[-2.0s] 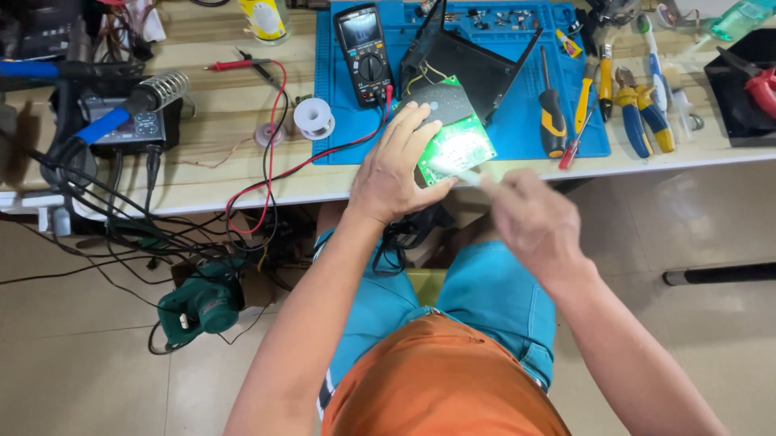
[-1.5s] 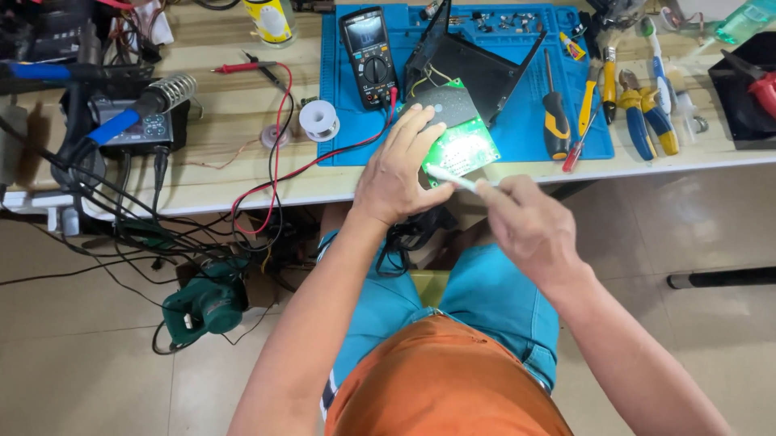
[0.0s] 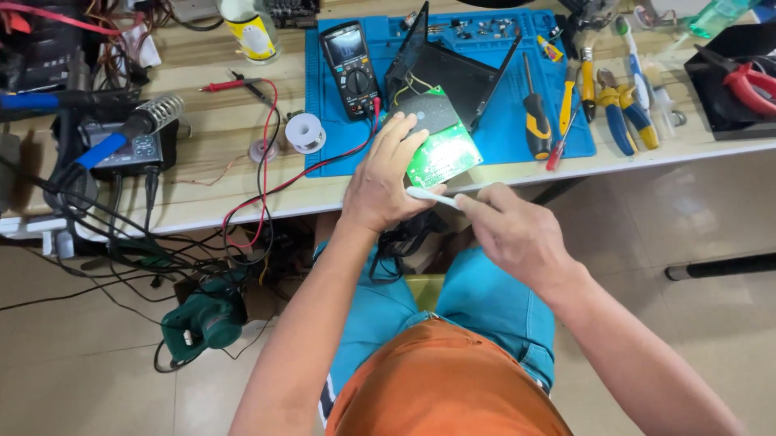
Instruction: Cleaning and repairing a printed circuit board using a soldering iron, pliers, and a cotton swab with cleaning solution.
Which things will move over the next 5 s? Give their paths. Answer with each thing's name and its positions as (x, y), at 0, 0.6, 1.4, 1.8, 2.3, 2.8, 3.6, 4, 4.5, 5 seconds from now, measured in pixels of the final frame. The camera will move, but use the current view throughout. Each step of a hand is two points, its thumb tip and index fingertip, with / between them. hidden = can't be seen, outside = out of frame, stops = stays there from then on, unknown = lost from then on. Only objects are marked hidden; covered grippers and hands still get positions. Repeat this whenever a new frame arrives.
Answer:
green circuit board: (436, 137) (434, 135) (437, 135) (430, 131) (429, 114) (409, 116) (402, 121) (391, 123) stops
white and green toothbrush: (453, 202) (589, 160) (620, 93) stops
bundled black cable: (390, 252) (390, 252) (390, 252) (390, 252) (390, 252) (386, 250) (455, 232) (456, 231) (456, 230) (456, 223)
left hand: (447, 185)/(427, 131) (447, 187)/(446, 148) (450, 184)/(436, 155) (449, 175)/(427, 149) (413, 162)/(399, 151) (393, 161)/(393, 153) (382, 162)/(386, 155) (367, 168)/(365, 154) (365, 171)/(361, 157) (368, 169)/(368, 156)
right hand: (485, 202)/(476, 191) (603, 190)/(606, 176) (541, 162)/(536, 149) (454, 194)/(453, 164) (432, 173)/(422, 138) (425, 171)/(418, 150) (408, 182)/(403, 156) (402, 190)/(401, 163) stops

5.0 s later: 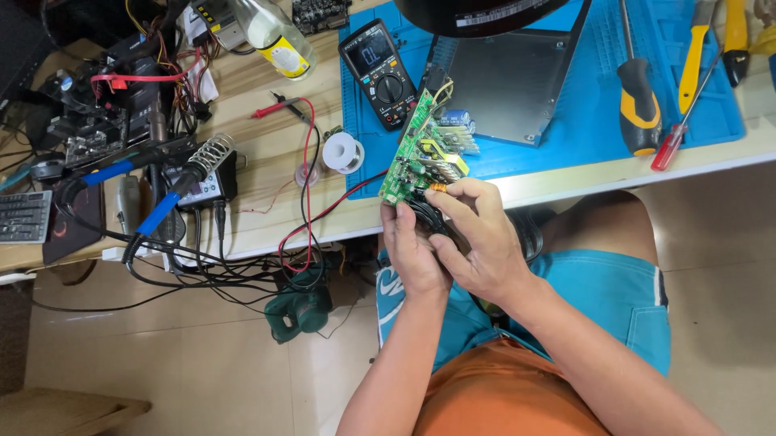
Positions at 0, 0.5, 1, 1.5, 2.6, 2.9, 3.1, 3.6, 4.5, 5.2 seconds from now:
green circuit board: (422, 148) (423, 146) (421, 146) (437, 148) (485, 134) (478, 136) (477, 137) (487, 131) (503, 130) (503, 142)
black device casing: (507, 85) (507, 85) (507, 85) (507, 85) (559, 65) (555, 60) (555, 59) (551, 49) (536, 46) (536, 46)
bundled black cable: (525, 236) (524, 235) (471, 268) (481, 249) (493, 244) stops
left hand: (402, 202)/(403, 183) (401, 201)/(405, 187) (400, 200)/(394, 182) (428, 202)/(416, 194) (508, 177)/(489, 169) (500, 170)/(488, 161) (493, 174)/(485, 166) (510, 184)/(501, 170) (514, 192)/(468, 143) (517, 203)/(457, 148)
right hand: (433, 232)/(428, 194) (433, 231)/(426, 192) (444, 234)/(448, 199) (535, 142)/(562, 82) (564, 93)/(569, 68) (544, 98)/(551, 76) (560, 74)/(565, 55) (569, 66)/(570, 34) (548, 147)/(545, 130) (549, 149)/(544, 132)

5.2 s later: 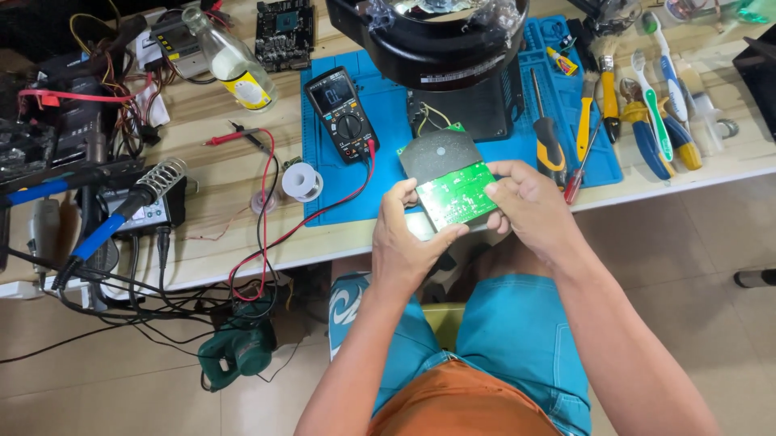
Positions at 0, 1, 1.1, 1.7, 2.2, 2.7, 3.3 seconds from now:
bundled black cable: (444, 266) (444, 266) (444, 266) (444, 266) (444, 266) (433, 271) (427, 284)
left hand: (465, 231)/(412, 182) (385, 327)/(365, 297) (378, 320)/(373, 306) (300, 333)/(306, 327) (313, 355)/(320, 352) (370, 341)/(371, 334) (460, 338)/(458, 293)
right hand: (488, 186)/(483, 172) (517, 301)/(520, 285) (509, 301)/(512, 282) (494, 304)/(496, 283) (490, 307)/(489, 290) (474, 253)/(474, 249) (473, 320)/(476, 314)

